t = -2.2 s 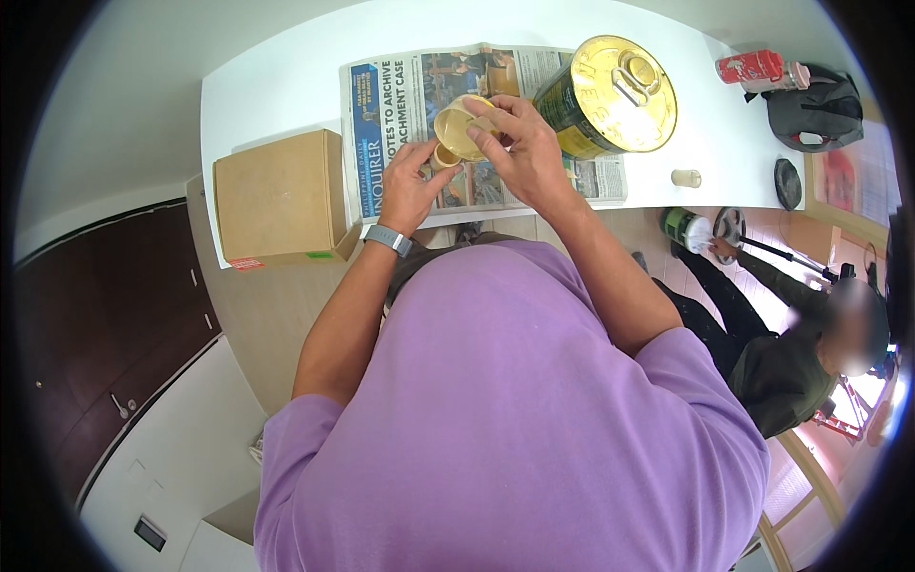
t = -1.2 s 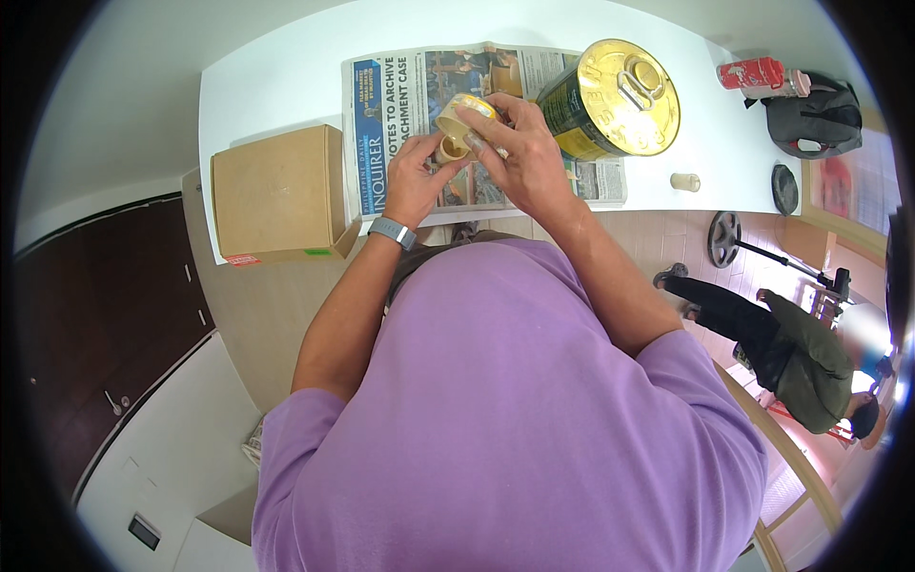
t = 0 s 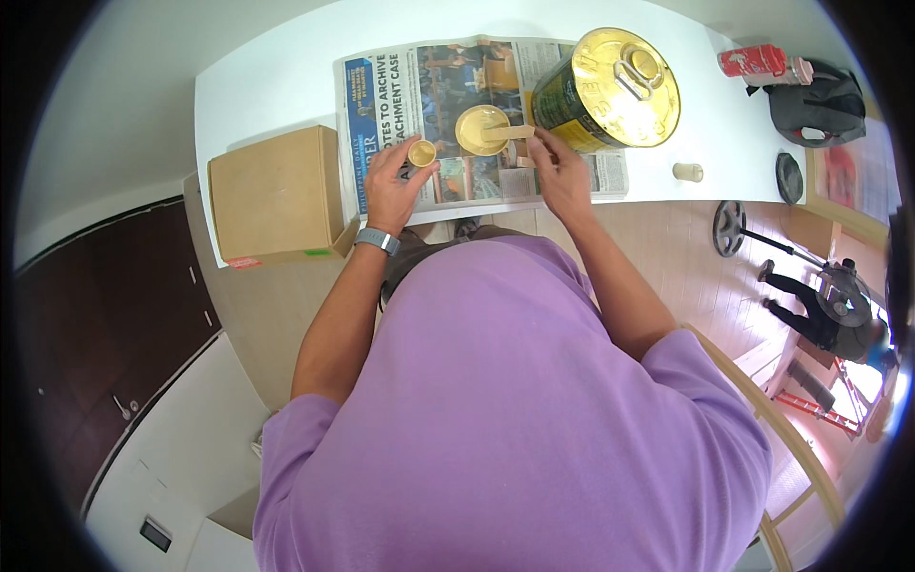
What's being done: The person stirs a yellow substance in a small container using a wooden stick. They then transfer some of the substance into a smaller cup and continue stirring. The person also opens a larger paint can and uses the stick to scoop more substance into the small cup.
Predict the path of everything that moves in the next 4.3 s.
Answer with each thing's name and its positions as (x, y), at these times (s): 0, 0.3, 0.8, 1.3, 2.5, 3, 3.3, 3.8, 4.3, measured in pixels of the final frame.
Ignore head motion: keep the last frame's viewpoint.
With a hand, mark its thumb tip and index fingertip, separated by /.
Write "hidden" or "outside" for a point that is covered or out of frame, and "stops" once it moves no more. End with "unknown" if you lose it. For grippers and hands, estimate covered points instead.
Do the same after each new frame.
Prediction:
small yellow-stained plastic cup: (420, 154) (430, 155) (424, 158) (430, 164) (438, 144) (459, 133) (469, 130) stops
flat wooden stick: (525, 162) (542, 163) (532, 173) (452, 166) (504, 148) (530, 163) (534, 163) (529, 158) (519, 152)
left hand: (434, 167)/(418, 138) (439, 166)/(425, 133) (429, 168)/(419, 140) (430, 173)/(423, 144) (439, 162)/(432, 129) (445, 148)/(454, 118) (449, 141)/(464, 118) (443, 134)/(466, 115) (448, 139)/(463, 113)
right hand: (528, 147)/(534, 132) (563, 179)/(568, 162) (550, 195)/(552, 187) (465, 178)/(467, 166) (524, 157)/(520, 153) (552, 174)/(545, 174) (553, 173)/(546, 173) (548, 169)/(540, 167) (538, 167)/(529, 160)

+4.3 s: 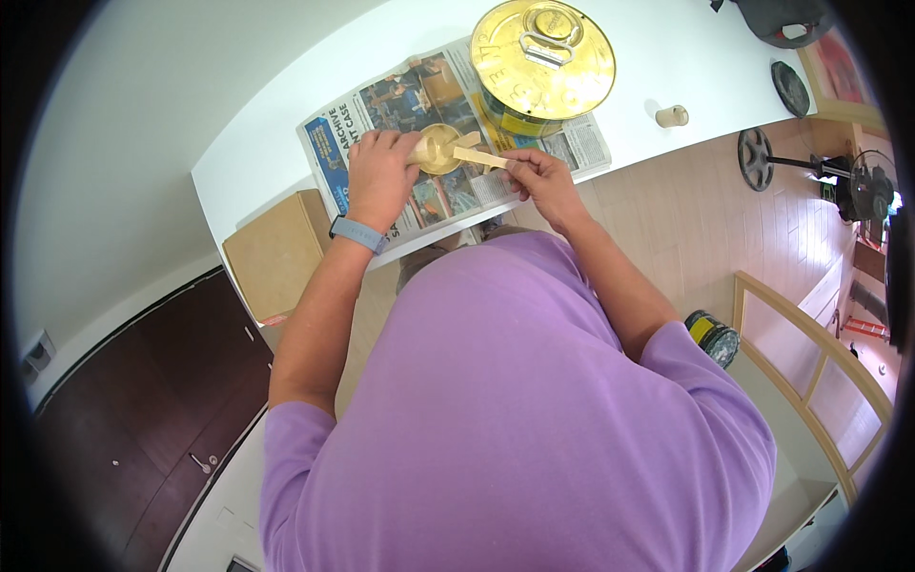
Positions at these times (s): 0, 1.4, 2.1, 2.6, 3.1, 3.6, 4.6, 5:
paper cup of yellow paint: (439, 149) (439, 149) (439, 149) (442, 158) (417, 174) (421, 175) (423, 187) (425, 185)
small yellow-stained plastic cup: (427, 150) (382, 117) stops
wide wooden stirring stick: (465, 142) (465, 142) (460, 142) (450, 137) (425, 162) (425, 153) (417, 174) (413, 172)
flat wooden stick: (482, 157) (523, 153) stops
left hand: (414, 166)/(418, 138) (412, 310)/(400, 295) (427, 301)/(416, 271) (460, 177)/(405, 125) (436, 192)/(379, 143) (441, 195)/(381, 146) (440, 206)/(386, 155) (443, 206)/(391, 153)
right hand: (510, 164)/(501, 160) (515, 184)/(522, 169) (470, 135)/(479, 136) (467, 134)/(476, 134) (438, 154)/(447, 153) (436, 148)/(446, 147) (436, 166)/(443, 166) (427, 164)/(436, 161)

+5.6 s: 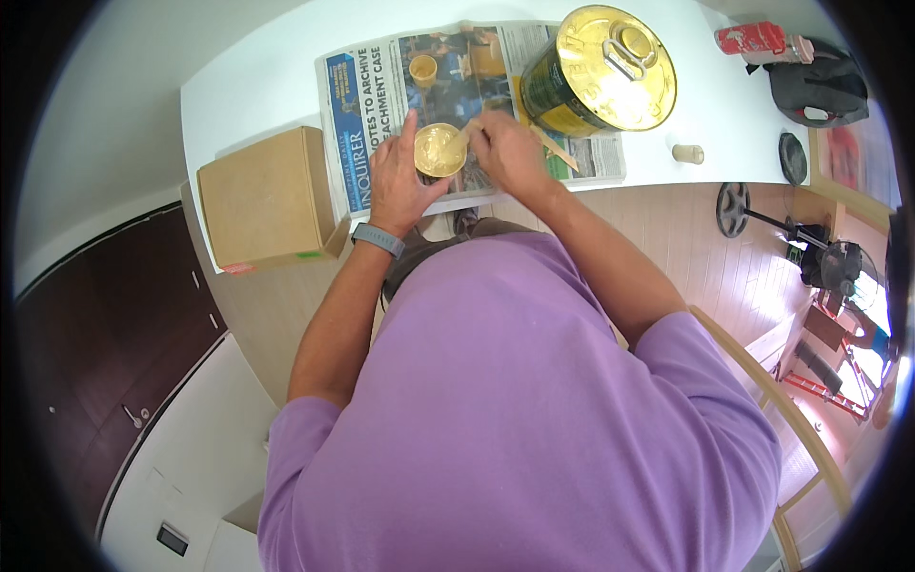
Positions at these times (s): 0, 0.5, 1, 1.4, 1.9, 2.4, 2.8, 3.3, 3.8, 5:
wide wooden stirring stick: (459, 139) (445, 133) (461, 140) (455, 138) (440, 135) (445, 146) (451, 140) (446, 124) (437, 136) (447, 144)
right hand: (466, 133)/(472, 131) (456, 123)/(463, 123) (468, 136)/(474, 135) (466, 137)/(473, 135) (455, 128)/(462, 128) (456, 140)/(461, 139) (461, 132)/(468, 131) (458, 115)/(463, 116) (442, 126)/(447, 121) (460, 142)/(465, 141)

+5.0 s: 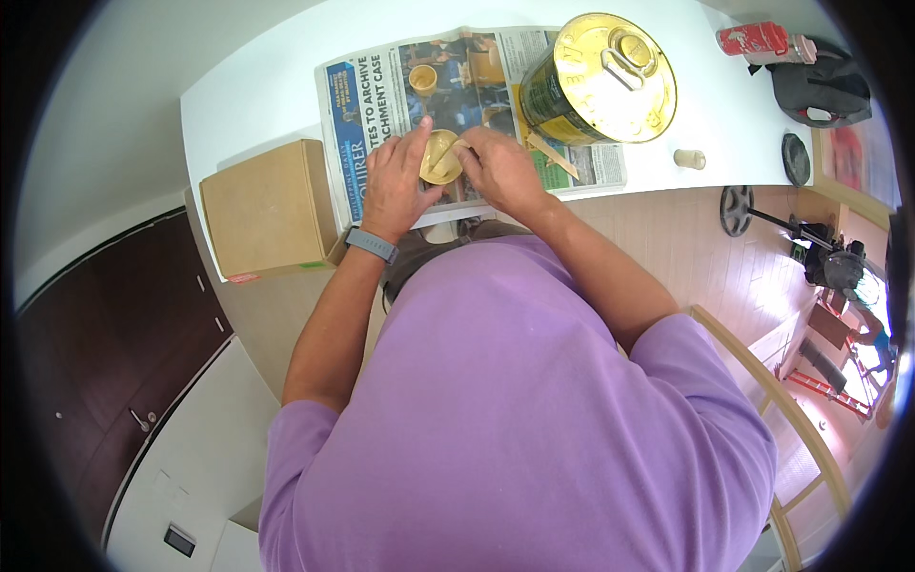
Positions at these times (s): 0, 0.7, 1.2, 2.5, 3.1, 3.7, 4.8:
small yellow-stained plastic cup: (423, 80) (423, 80) (423, 80) (468, 113) (499, 179) (498, 234) (556, 185)
large gold-topped metal can: (600, 82) (600, 82) (600, 82) (607, 106) (637, 133) (618, 124) (592, 155)
left hand: (438, 188)/(427, 119) (438, 182)/(418, 115) (441, 190)/(396, 124) (478, 132)/(460, 94) (505, 198)/(492, 161) (515, 250)/(484, 221) (572, 200)/(541, 185)
right hand: (461, 150)/(466, 150) (467, 145)/(472, 145) (487, 153)/(494, 124) (650, 107)/(659, 114) (678, 149)/(658, 110) (660, 120)/(621, 113) (618, 156)/(577, 165)

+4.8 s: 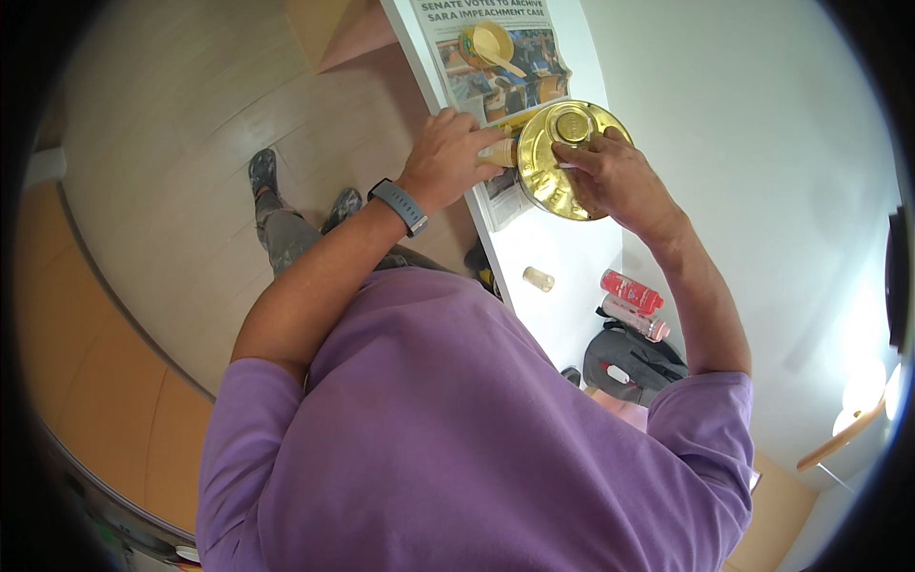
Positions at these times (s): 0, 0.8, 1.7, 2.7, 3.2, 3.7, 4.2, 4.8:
small yellow-stained plastic cup: (499, 153) (470, 147) (459, 144) (478, 139) (545, 157) (542, 10) (521, 10) (523, 13)
large gold-topped metal can: (565, 159) (551, 152) (543, 149) (553, 150) (599, 173) (622, 172) (600, 177) (608, 171)
left hand: (496, 170)/(501, 137) (470, 164)/(472, 129) (457, 161)/(459, 129) (470, 161)/(474, 127) (516, 174)/(524, 141) (496, 27)/outside (482, 28)/(492, 15) outside
right hand: (580, 175)/(558, 147) (563, 163)/(536, 140) (550, 158)/(530, 141) (559, 159)/(543, 148) (605, 192)/(593, 168) (631, 190)/(630, 172) (610, 211)/(612, 192) (624, 220)/(640, 210)

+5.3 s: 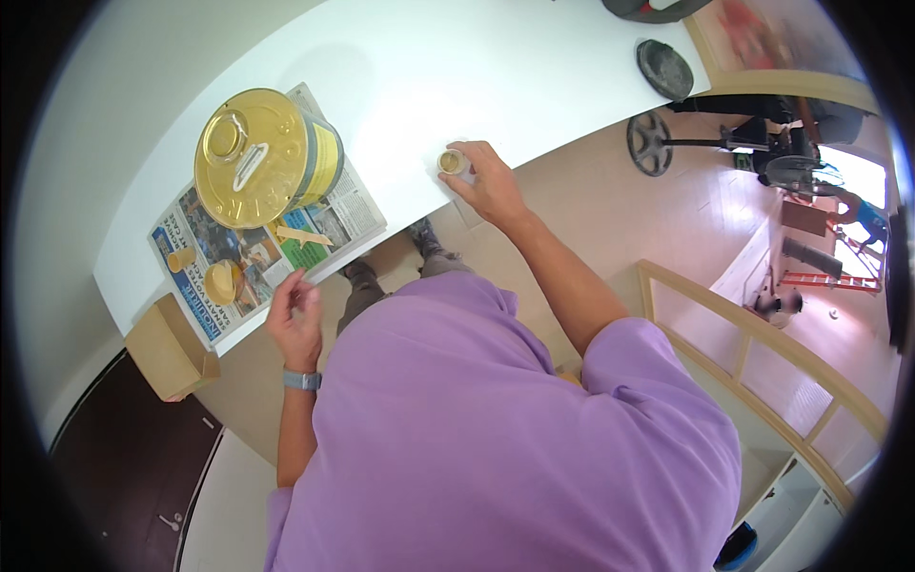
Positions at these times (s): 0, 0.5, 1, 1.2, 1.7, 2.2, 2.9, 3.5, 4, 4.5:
small translucent plastic cup: (452, 163) (416, 190) (342, 237) (317, 253) (301, 277) (309, 276) (315, 269) (308, 269) stops
left hand: (313, 292)/(301, 271) (402, 217)/(388, 168) (346, 252)/(324, 222) (326, 267)/(296, 243) (309, 292)/(286, 270) (307, 297)/(288, 272) (316, 294)/(293, 270) (311, 291)/(283, 271) unknown
right hand: (442, 181)/(452, 148) (415, 215)/(418, 170) (348, 269)/(328, 201) (325, 244)/(311, 225) (323, 266)/(320, 261) (327, 277)/(338, 271) (334, 285)/(331, 276) (325, 262)/(326, 260) (319, 263)/(320, 260) (313, 266)/(315, 256)

